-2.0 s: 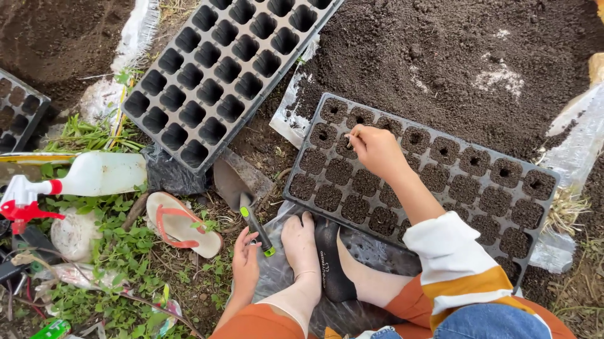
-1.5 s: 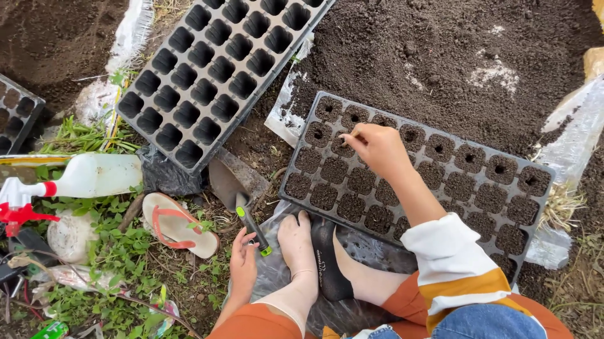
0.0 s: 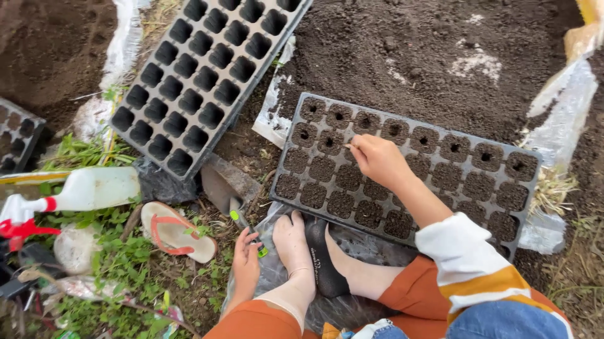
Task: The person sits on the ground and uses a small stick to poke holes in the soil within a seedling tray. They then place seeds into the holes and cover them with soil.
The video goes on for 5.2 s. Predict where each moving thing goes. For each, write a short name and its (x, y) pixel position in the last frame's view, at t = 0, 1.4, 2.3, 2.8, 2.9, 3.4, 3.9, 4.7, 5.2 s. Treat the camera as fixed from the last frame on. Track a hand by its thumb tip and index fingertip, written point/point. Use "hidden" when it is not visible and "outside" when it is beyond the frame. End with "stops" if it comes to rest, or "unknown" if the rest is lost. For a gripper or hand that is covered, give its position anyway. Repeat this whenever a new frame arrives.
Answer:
small wooden stick: (349, 146) (418, 152) (387, 159) (394, 155) (390, 144) (391, 154) (389, 152) (446, 166) (431, 172)
right hand: (353, 148)/(360, 155) (422, 148)/(421, 156) (387, 162)/(390, 166) (397, 149)/(397, 157) (391, 144)/(391, 153) (391, 156)/(393, 165) (391, 154)/(392, 157) (447, 164)/(444, 166) (440, 173)/(436, 172)

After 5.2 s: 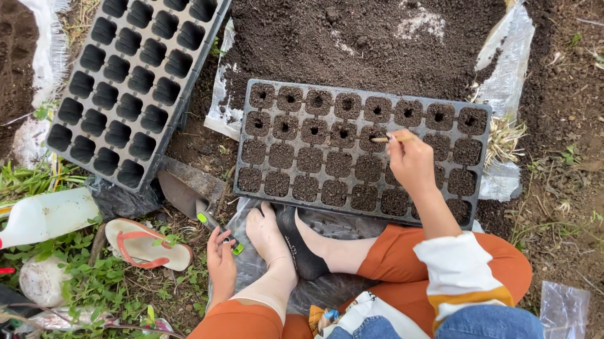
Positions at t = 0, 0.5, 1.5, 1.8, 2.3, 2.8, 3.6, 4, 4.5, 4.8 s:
small wooden stick: (385, 139) (376, 137) (442, 143) (414, 143) (417, 148) (404, 145) (483, 154) (456, 151) (447, 152) (449, 153)
right hand: (393, 139)/(389, 139) (380, 141)/(378, 138) (445, 139)/(440, 143) (413, 143)/(411, 143) (419, 149)/(414, 154) (405, 149)/(405, 145) (492, 150)/(482, 153) (456, 150)/(451, 152) (451, 152)/(448, 152) (448, 152)/(445, 152)

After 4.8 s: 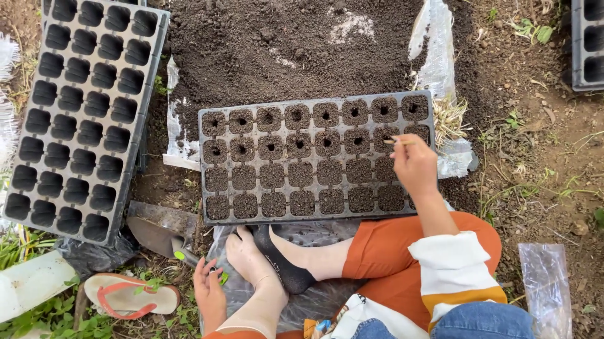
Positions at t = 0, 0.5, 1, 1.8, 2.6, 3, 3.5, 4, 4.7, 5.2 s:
small wooden stick: (398, 142) (391, 139) (423, 139) (434, 137) (434, 138) (438, 138) (464, 180) (436, 174) (437, 167) (444, 171)
left hand: (213, 270)/(203, 259) (213, 270)/(203, 260) (212, 273)/(203, 261) (212, 272)/(201, 260) (213, 270)/(204, 260) (216, 270)/(207, 257) (240, 229)/(248, 236) stops
right hand: (397, 142)/(395, 142) (392, 137)/(391, 141) (427, 136)/(422, 134) (433, 134)/(429, 141) (439, 135)/(435, 136) (438, 136)/(436, 138) (471, 176)/(465, 177) (437, 172)/(430, 180) (438, 165)/(436, 163) (448, 168)/(440, 173)

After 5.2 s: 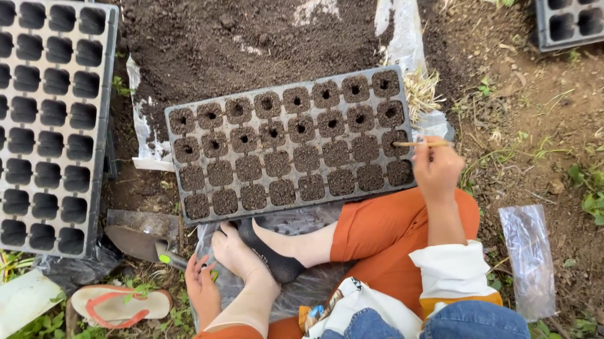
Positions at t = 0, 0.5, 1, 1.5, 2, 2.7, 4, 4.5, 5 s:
small wooden stick: (421, 144) (403, 149) (373, 154) (382, 149) (387, 153) (368, 156) (350, 155) (355, 153) (355, 154)
left hand: (222, 223)/(231, 229) (222, 223)/(229, 230) (220, 223)/(227, 230) (199, 270)/(190, 260) stops
right hand: (424, 140)/(417, 146) (406, 146)/(399, 152) (374, 155)/(372, 155) (381, 148)/(381, 152) (388, 152)/(383, 153) (369, 155)/(366, 156) (352, 155)/(350, 155) (354, 151)/(352, 150) (356, 152)/(355, 151)

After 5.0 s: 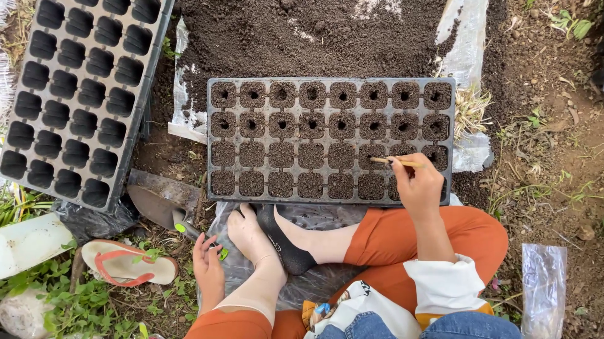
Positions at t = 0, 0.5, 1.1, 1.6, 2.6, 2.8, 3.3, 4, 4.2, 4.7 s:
small wooden stick: (394, 162) (375, 161) (346, 158) (355, 163) (352, 161) (356, 160) (339, 157) (320, 153) (322, 164) (323, 159)
right hand: (396, 160)/(394, 158) (377, 163)/(374, 159) (346, 159)/(343, 158) (354, 164)/(352, 165) (351, 162)/(350, 159) (355, 161)/(355, 159) (339, 156)/(336, 156) (317, 151)/(318, 158) (320, 163)/(319, 168) (320, 158)/(319, 161)

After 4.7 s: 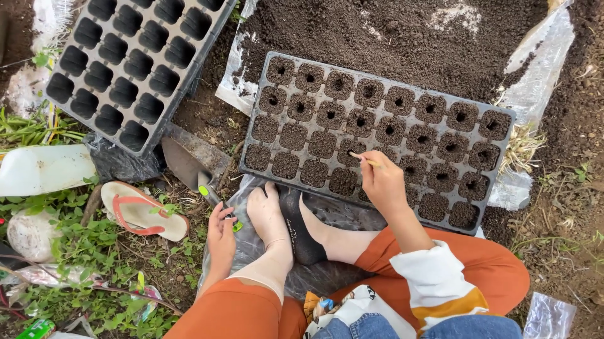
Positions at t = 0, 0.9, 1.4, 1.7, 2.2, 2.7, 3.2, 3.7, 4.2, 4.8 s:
small wooden stick: (365, 159) (371, 159) (343, 148) (330, 149) (318, 141) (330, 152) (338, 142) (310, 137) (295, 140) (296, 142)
left hand: (229, 221)/(220, 203) (264, 201)/(263, 191) (226, 221)/(218, 204) (267, 196)/(265, 187) (228, 220)/(220, 203) stops
right hand: (364, 158)/(361, 160) (369, 155)/(368, 160) (343, 145)/(341, 151) (326, 148)/(326, 151) (318, 140)/(320, 146) (328, 152)/(327, 154) (337, 137)/(334, 143) (309, 134)/(308, 140) (292, 139)/(294, 145) (293, 141)/(294, 146)

